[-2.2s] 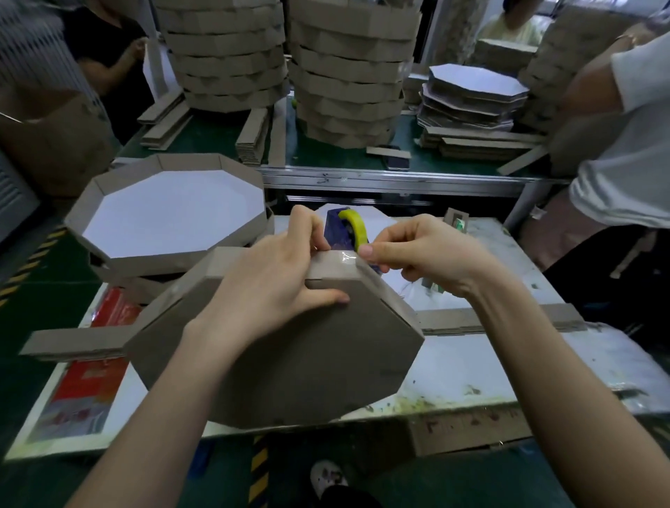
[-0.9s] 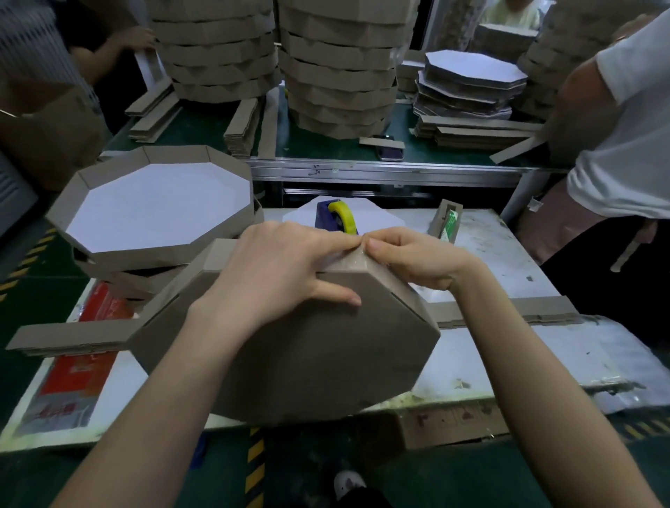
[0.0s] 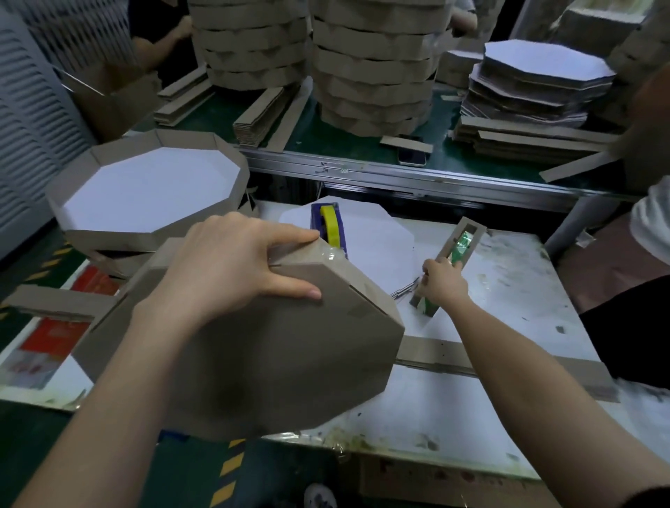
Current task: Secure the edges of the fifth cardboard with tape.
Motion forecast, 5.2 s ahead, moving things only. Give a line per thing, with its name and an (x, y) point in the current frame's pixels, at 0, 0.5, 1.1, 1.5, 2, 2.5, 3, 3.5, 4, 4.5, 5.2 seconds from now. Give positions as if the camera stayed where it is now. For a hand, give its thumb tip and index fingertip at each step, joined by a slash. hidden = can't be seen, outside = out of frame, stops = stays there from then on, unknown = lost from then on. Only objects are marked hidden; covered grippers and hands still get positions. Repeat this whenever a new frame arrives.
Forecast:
polygonal cardboard tray: (241, 337) (237, 330) (241, 319) (241, 317) (256, 312) (256, 316) (259, 315) (254, 313) (253, 309) (251, 314) (216, 339)
cardboard tape holder with green tape: (450, 262) (460, 263) (511, 280) (522, 281) stops
blue tape dispenser with yellow roll: (329, 230) (329, 230) (329, 230) (329, 230) (329, 230) (326, 223) (328, 231) (353, 239) (454, 264) (447, 274) (447, 274)
left hand: (328, 292)/(324, 229) (321, 285)/(321, 223) (324, 279)/(330, 222) (325, 278)/(331, 220) (343, 277)/(349, 222) (334, 296)/(338, 238) (329, 285)/(329, 236) (332, 288)/(331, 232) (332, 276)/(344, 223) (333, 290)/(327, 195) (303, 319)/(288, 218)
right hand: (429, 283)/(430, 273) (449, 284)/(444, 278) (504, 299)/(496, 290) (535, 309)/(515, 296) (510, 309)/(510, 295) (300, 239)/(332, 227) (323, 228)/(334, 228) (355, 225)/(365, 230) (457, 240)/(472, 245) (432, 207)/(446, 197) (288, 269)/(297, 288)

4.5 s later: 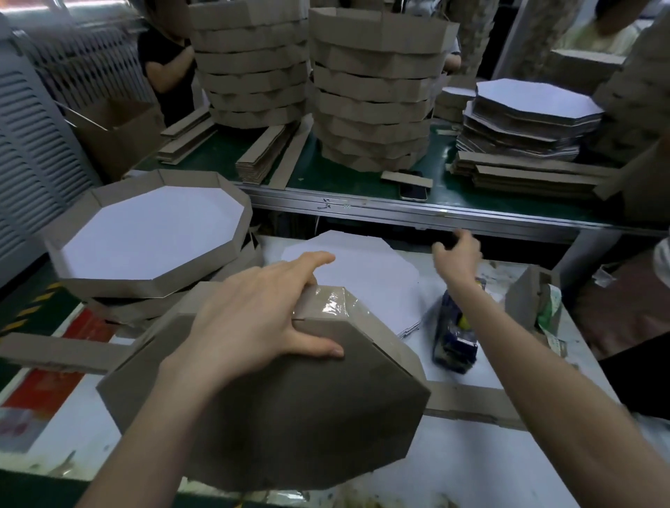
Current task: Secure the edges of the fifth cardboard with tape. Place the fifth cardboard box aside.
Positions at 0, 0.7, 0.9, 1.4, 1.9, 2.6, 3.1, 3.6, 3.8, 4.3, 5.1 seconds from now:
polygonal cardboard tray: (264, 388) (237, 410) (236, 415) (235, 424) (216, 439) (105, 221) (144, 174) (128, 197) (141, 212) stops
left hand: (352, 360)/(341, 252) (322, 395)/(302, 280) (321, 406)/(304, 289) (313, 425)/(308, 304) (266, 453)/(291, 337) outside (91, 265)/(87, 246) (153, 249)/(163, 247) (155, 270)/(147, 267) (166, 262)/(159, 264) (170, 255)/(182, 244)
right hand: (439, 247)/(452, 236) (305, 341)/(309, 348) (310, 351)/(294, 347) (319, 372)/(292, 354) (266, 387)/(259, 381) outside (114, 257)/(112, 241) (185, 242)/(186, 239) (198, 258)/(203, 254) (266, 237)/(270, 224) (293, 323)/(297, 314)

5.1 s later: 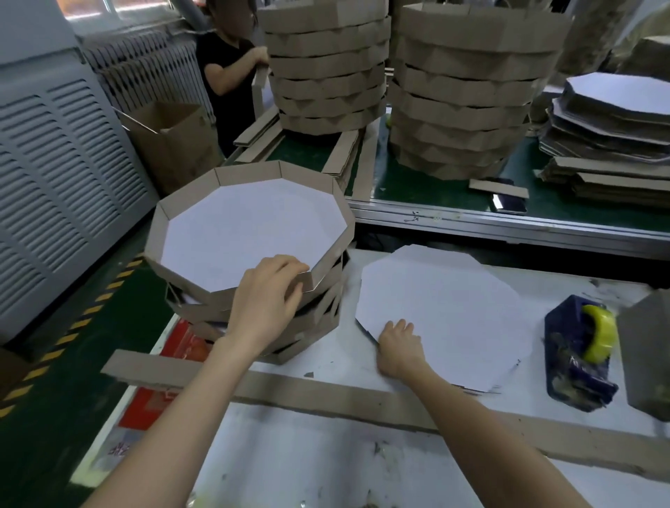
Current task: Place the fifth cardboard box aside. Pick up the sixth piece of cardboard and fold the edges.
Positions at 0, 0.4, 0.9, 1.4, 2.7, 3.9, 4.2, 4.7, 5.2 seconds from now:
flat polygonal cardboard panel: (445, 316) (456, 288) (434, 409) outside outside outside outside outside outside
long creased cardboard strip: (366, 403) (366, 403) (366, 403) (366, 403) (363, 405) (359, 373) (416, 355) (593, 377) (624, 421)
left hand: (295, 284)/(305, 272) (326, 282)/(340, 275) (381, 421)/(299, 186) outside outside outside/(326, 500) (340, 485)/(326, 376) (430, 475)/(383, 301) outside/(591, 382)
right hand: (393, 347)/(394, 337) (455, 263)/(443, 258) (481, 402)/(458, 417) outside (337, 413)/(346, 385) (291, 382)/(302, 350) (321, 343)/(320, 318) (535, 383)/(514, 333) (425, 300)/(427, 331)

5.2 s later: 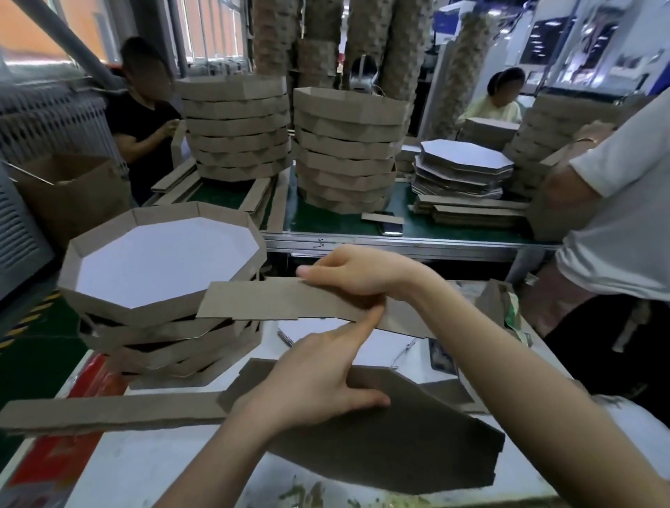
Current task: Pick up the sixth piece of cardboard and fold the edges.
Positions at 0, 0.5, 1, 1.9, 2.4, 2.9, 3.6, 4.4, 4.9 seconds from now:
flat polygonal cardboard panel: (361, 427) (341, 416) (317, 411) (325, 403) (308, 409) (315, 417) (320, 424) (324, 427) (315, 422)
long creased cardboard strip: (408, 317) (427, 328) (460, 339) (469, 345) (438, 350) (413, 346) (415, 354) (430, 364) (427, 363)
left hand: (394, 398)/(387, 297) (356, 379)/(344, 367) (321, 363)/(322, 359) (337, 350)/(321, 354) (311, 362)/(308, 361) (296, 379)/(291, 378) (309, 380)/(273, 329) (329, 370)/(330, 327) (344, 361)/(342, 330)
right hand: (296, 267)/(306, 294) (334, 268)/(333, 272) (361, 286)/(362, 292) (360, 287)/(378, 304) (343, 296)/(348, 310) (323, 318)/(319, 321) (314, 327)/(308, 328) (334, 333)/(330, 341) (342, 319)/(331, 330)

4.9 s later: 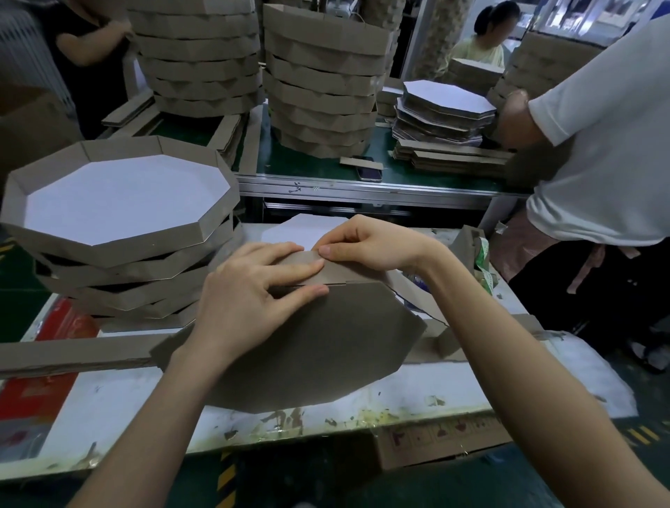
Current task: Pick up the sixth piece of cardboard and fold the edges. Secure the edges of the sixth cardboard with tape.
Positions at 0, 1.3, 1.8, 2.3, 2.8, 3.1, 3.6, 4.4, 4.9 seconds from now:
flat polygonal cardboard panel: (293, 344) (303, 332) (337, 320) (355, 312) (361, 313) (366, 314) (365, 314) (363, 313) (354, 311)
long creased cardboard strip: (403, 285) (398, 281) (416, 277) (436, 271) (440, 275) (448, 286) (443, 285) (440, 284) (429, 279)
left hand: (322, 285)/(319, 259) (327, 274)/(332, 257) (338, 270)/(341, 252) (366, 265)/(365, 253) (369, 269)/(369, 255) (382, 274)/(383, 262) (382, 273)/(385, 262) (377, 271)/(379, 259) (364, 268)/(365, 255)
right hand: (320, 250)/(309, 262) (348, 195)/(337, 206) (419, 270)/(426, 271) (425, 286)/(432, 289) (439, 264)/(433, 269) (435, 281)/(436, 286) (433, 295)/(441, 299) (428, 288)/(431, 294) (425, 295)/(437, 303)

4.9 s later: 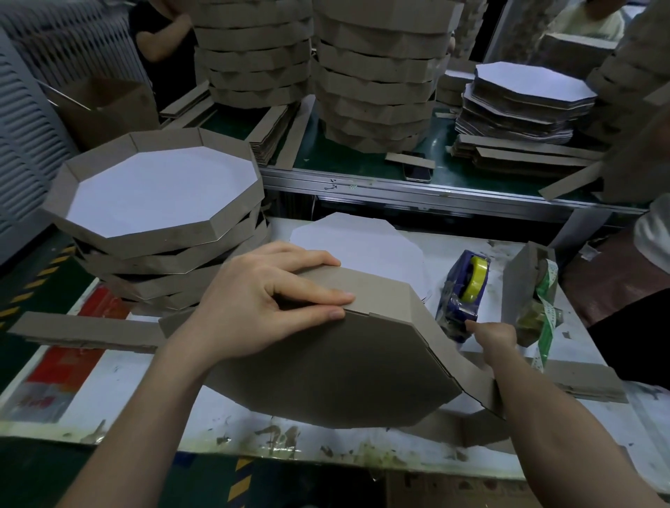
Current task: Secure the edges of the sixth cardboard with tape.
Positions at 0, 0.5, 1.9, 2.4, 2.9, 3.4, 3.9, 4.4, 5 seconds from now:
flat polygonal cardboard panel: (322, 361) (322, 360) (247, 396) (234, 406) (236, 403) (255, 382) (275, 371) (284, 368) (262, 379)
long creased cardboard strip: (429, 335) (433, 337) (326, 312) (338, 324) (364, 350) (337, 296) (346, 289) (393, 329) (363, 339)
piece of clear tape: hidden hidden (311, 293) (283, 329) (317, 329) (316, 306) (320, 299) hidden hidden
left hand: (343, 308)/(352, 289) (343, 306)/(356, 290) (279, 324)/(249, 269) (263, 333)/(294, 301) (277, 320)/(301, 299) (287, 314)/(306, 282) (310, 340)/(307, 238) (291, 337)/(290, 234) (250, 347)/(257, 259)
right hand: (462, 322)/(479, 333) (462, 334)/(476, 342) (316, 278)/(290, 278) (315, 353)/(278, 348) (318, 349)/(276, 342) (379, 296)/(338, 315) (354, 263)/(363, 303) (350, 284)/(361, 298) (256, 298)/(283, 296)

